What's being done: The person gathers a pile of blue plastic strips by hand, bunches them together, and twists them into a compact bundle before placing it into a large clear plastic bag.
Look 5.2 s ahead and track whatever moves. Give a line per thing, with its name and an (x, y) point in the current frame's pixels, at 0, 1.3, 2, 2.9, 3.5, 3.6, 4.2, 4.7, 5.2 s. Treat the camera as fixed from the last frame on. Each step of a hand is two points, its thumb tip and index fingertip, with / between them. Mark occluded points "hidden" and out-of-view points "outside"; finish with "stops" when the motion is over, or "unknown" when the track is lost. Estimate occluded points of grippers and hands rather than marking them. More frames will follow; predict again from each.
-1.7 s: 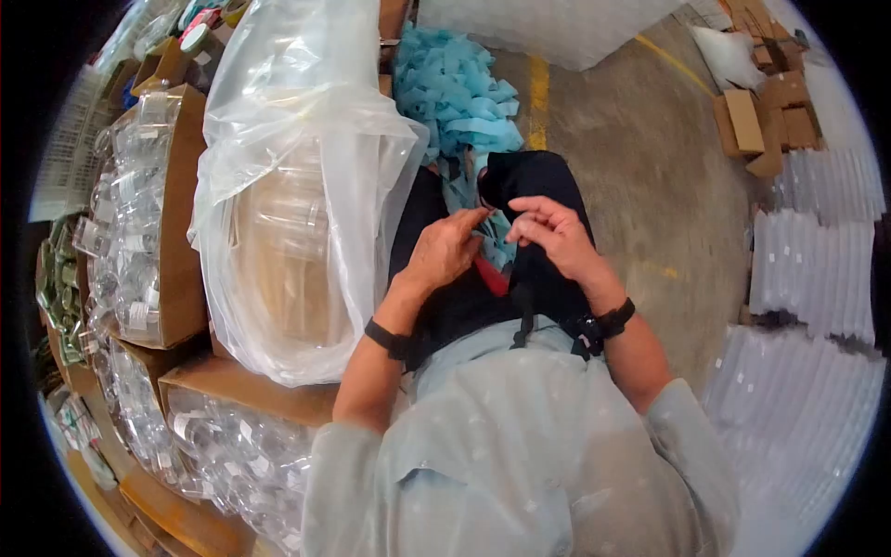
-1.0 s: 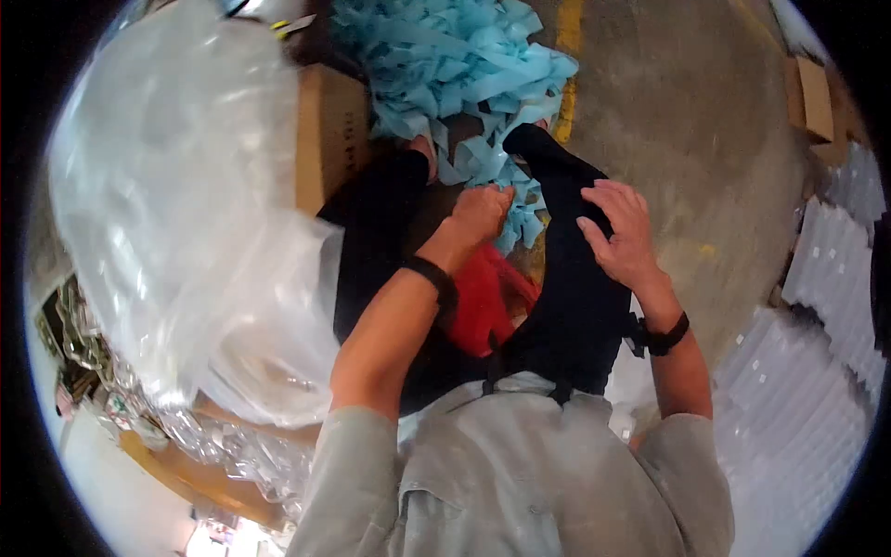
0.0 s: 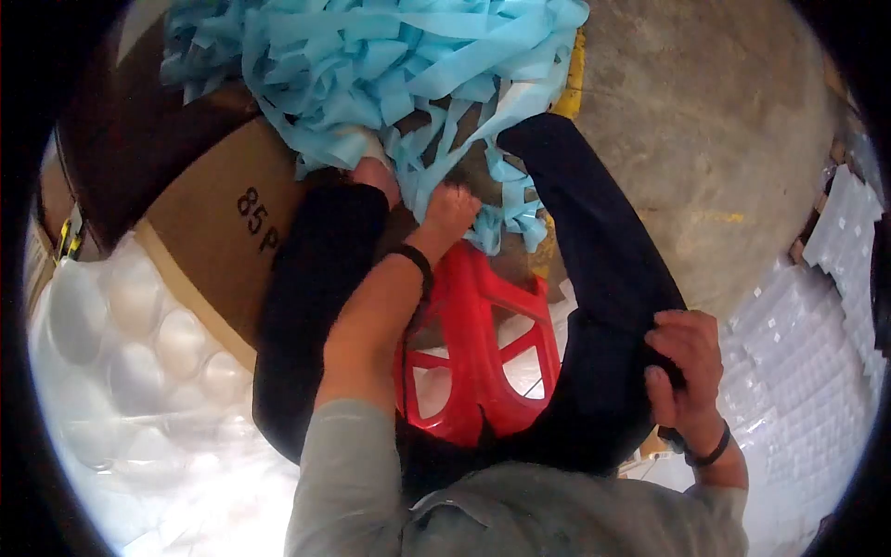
bunch of blue plastic strips: (390, 70) (355, 73) outside outside (427, 40) (428, 39) (492, 41) (483, 32) (601, 499)
left hand: (469, 200)/(464, 204) (463, 140)/(460, 132) outside (454, 102)/(449, 70) outside outside (492, 157)/(493, 105) (471, 131)/(456, 97) (518, 378)/(537, 377)
right hand: (650, 365)/(657, 338) (507, 106)/(505, 100) (688, 357)/(697, 317) (717, 319)/(712, 288) (714, 311)/(722, 288) (715, 305)/(724, 280) (715, 317)/(725, 295) (716, 337)/(735, 315) (611, 431)/(683, 450)

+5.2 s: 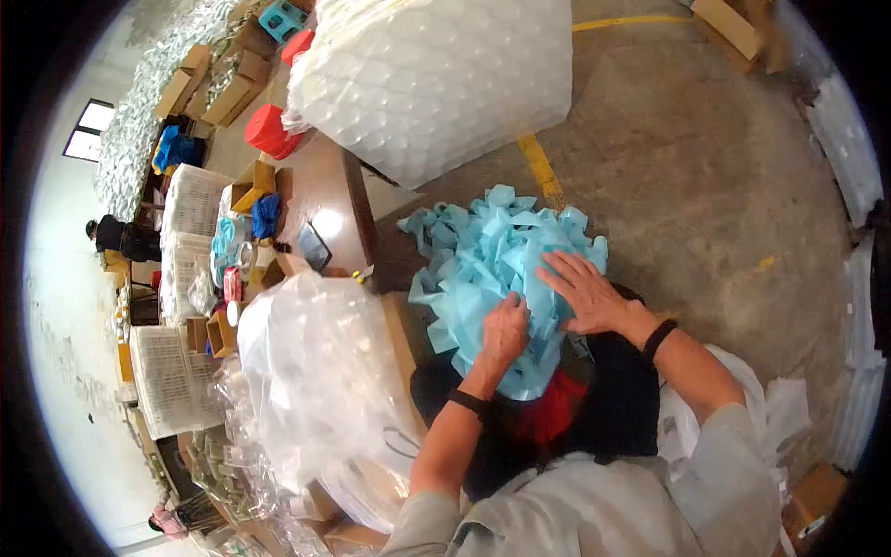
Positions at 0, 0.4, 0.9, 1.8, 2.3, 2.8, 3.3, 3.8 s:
bunch of blue plastic strips: (501, 272) (517, 360) (494, 426) (505, 438) (474, 418) (442, 384) (402, 354) (415, 394)
left hand: (520, 317)/(521, 306) (523, 386)/(509, 340) (509, 422)/(463, 369) (548, 463)/(477, 347) (517, 419)/(493, 364) (480, 397)/(449, 353) (403, 371)/(374, 351) (368, 386)/(312, 380)
right hand: (563, 322)/(541, 270) (557, 372)/(536, 325) (526, 445)/(524, 364) (469, 424)/(463, 379) (419, 424)/(408, 363) (590, 350)/(515, 275) (509, 374)/(490, 342) (519, 454)/(491, 414)

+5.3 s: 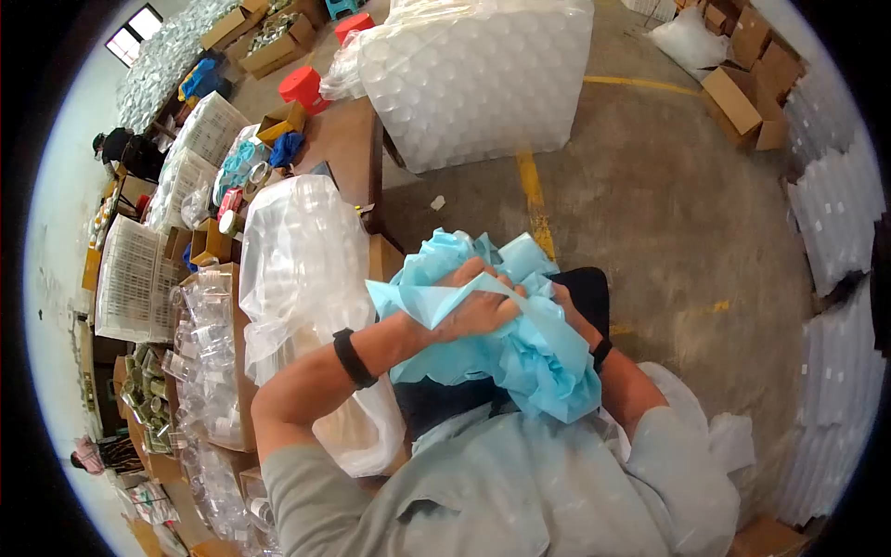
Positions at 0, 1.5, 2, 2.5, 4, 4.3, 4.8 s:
bunch of blue plastic strips: (487, 320) (476, 271) (469, 283) (452, 266) (448, 264) (428, 196) (396, 169)
left hand: (497, 298)/(521, 284) (445, 262)/(363, 223) (496, 297)/(483, 260) (462, 263)/(459, 249) (454, 272)/(448, 248) (382, 148)/(414, 127) (392, 114)/(342, 83)
right hand: (545, 282)/(518, 286) (485, 282)/(489, 240) (481, 298)/(472, 270) (467, 293)/(480, 287) (474, 197)/(451, 166) (490, 157)/(441, 179) (468, 275)/(419, 326)

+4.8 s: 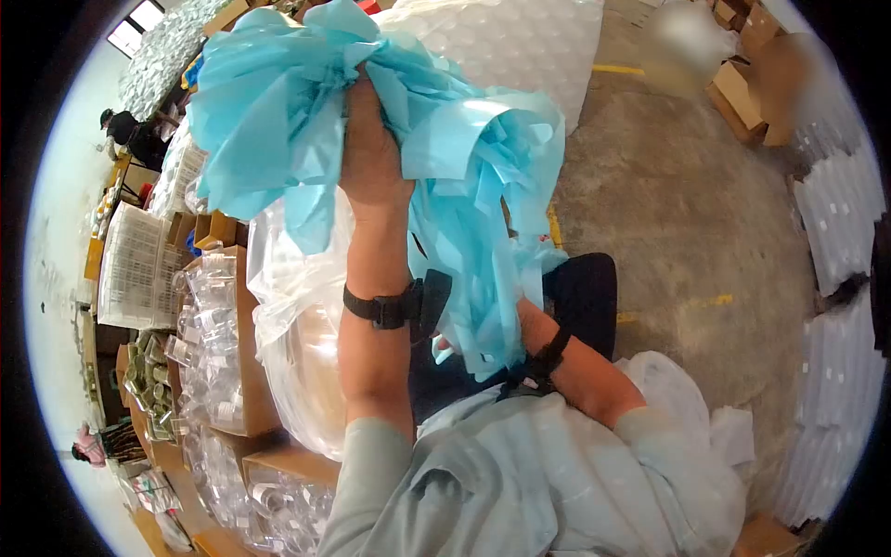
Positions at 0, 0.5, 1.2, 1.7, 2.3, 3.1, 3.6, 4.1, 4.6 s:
bunch of blue plastic strips: (411, 146) (415, 186) (466, 220) (456, 209) (491, 224) (476, 246) (471, 218) (450, 202) (451, 209)
left hand: (410, 90)/(359, 59) (395, 131)/(382, 112) (441, 245)/(430, 210) (443, 189)/(448, 169) (478, 196)/(469, 158) (469, 237)/(468, 206) (482, 220)/(478, 189) (470, 210)/(457, 177) (482, 209)/(471, 180)
right hand: (479, 255)/(428, 306) (496, 354)/(437, 348) (561, 152)/(555, 134) (462, 308)/(445, 295) (510, 303)/(495, 278) (489, 239)/(479, 221) (505, 261)/(486, 256) (504, 253)/(486, 248) (489, 267)/(475, 251)

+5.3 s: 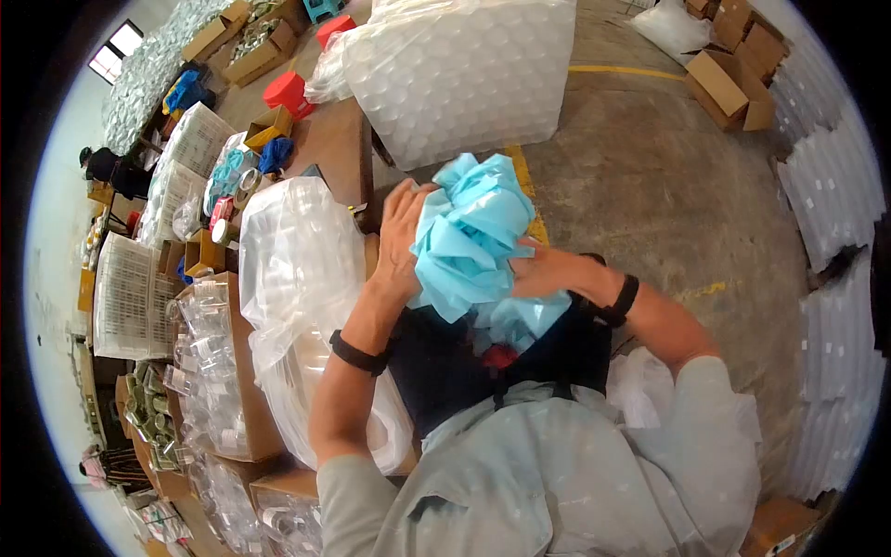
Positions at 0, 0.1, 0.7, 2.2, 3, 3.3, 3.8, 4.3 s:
bunch of blue plastic strips: (476, 248) (474, 253) (458, 285) (433, 289) (459, 236) (460, 234) (470, 255) (479, 262)
left hand: (451, 226)/(445, 200) (456, 247)/(454, 218) (428, 288)/(428, 266) (420, 294)/(420, 267) (452, 254)/(448, 232) (467, 233)/(457, 206) (458, 257)/(457, 232) (455, 274)/(453, 252)
right hand: (496, 278)/(485, 258) (506, 265)/(497, 255) (458, 309)/(455, 288) (476, 275)/(460, 258) (464, 302)/(449, 286) (478, 318)/(464, 304) (517, 252)/(506, 239) (506, 244)/(476, 238)

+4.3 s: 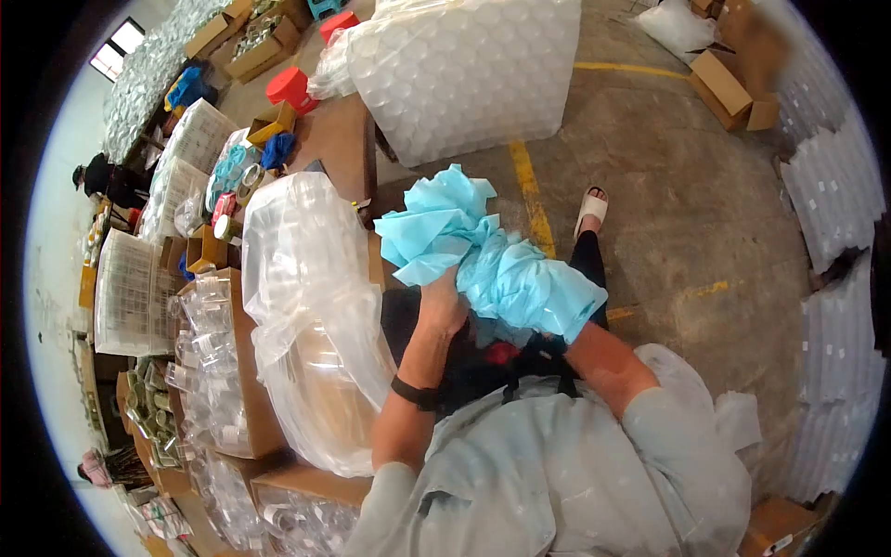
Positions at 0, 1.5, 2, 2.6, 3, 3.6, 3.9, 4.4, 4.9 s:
bunch of blue plastic strips: (484, 258) (477, 237) (510, 229) (510, 258) (516, 275) (531, 303) (538, 285) (483, 201) (472, 257)
left hand: (460, 270)/(458, 248) (461, 226)/(442, 187) (479, 226)/(477, 182) (461, 247)/(478, 233) (476, 299)/(475, 250) (487, 335)/(483, 260) (513, 314)/(484, 236) (479, 209)/(446, 181) (461, 229)/(440, 203)
right hand: (513, 239)/(482, 234) (488, 308)/(472, 285) (539, 202)/(527, 180) (502, 239)/(501, 213) (503, 225)/(500, 199) (489, 272)/(482, 250) (496, 260)/(489, 243) (506, 256)/(465, 255) (481, 311)/(466, 303)

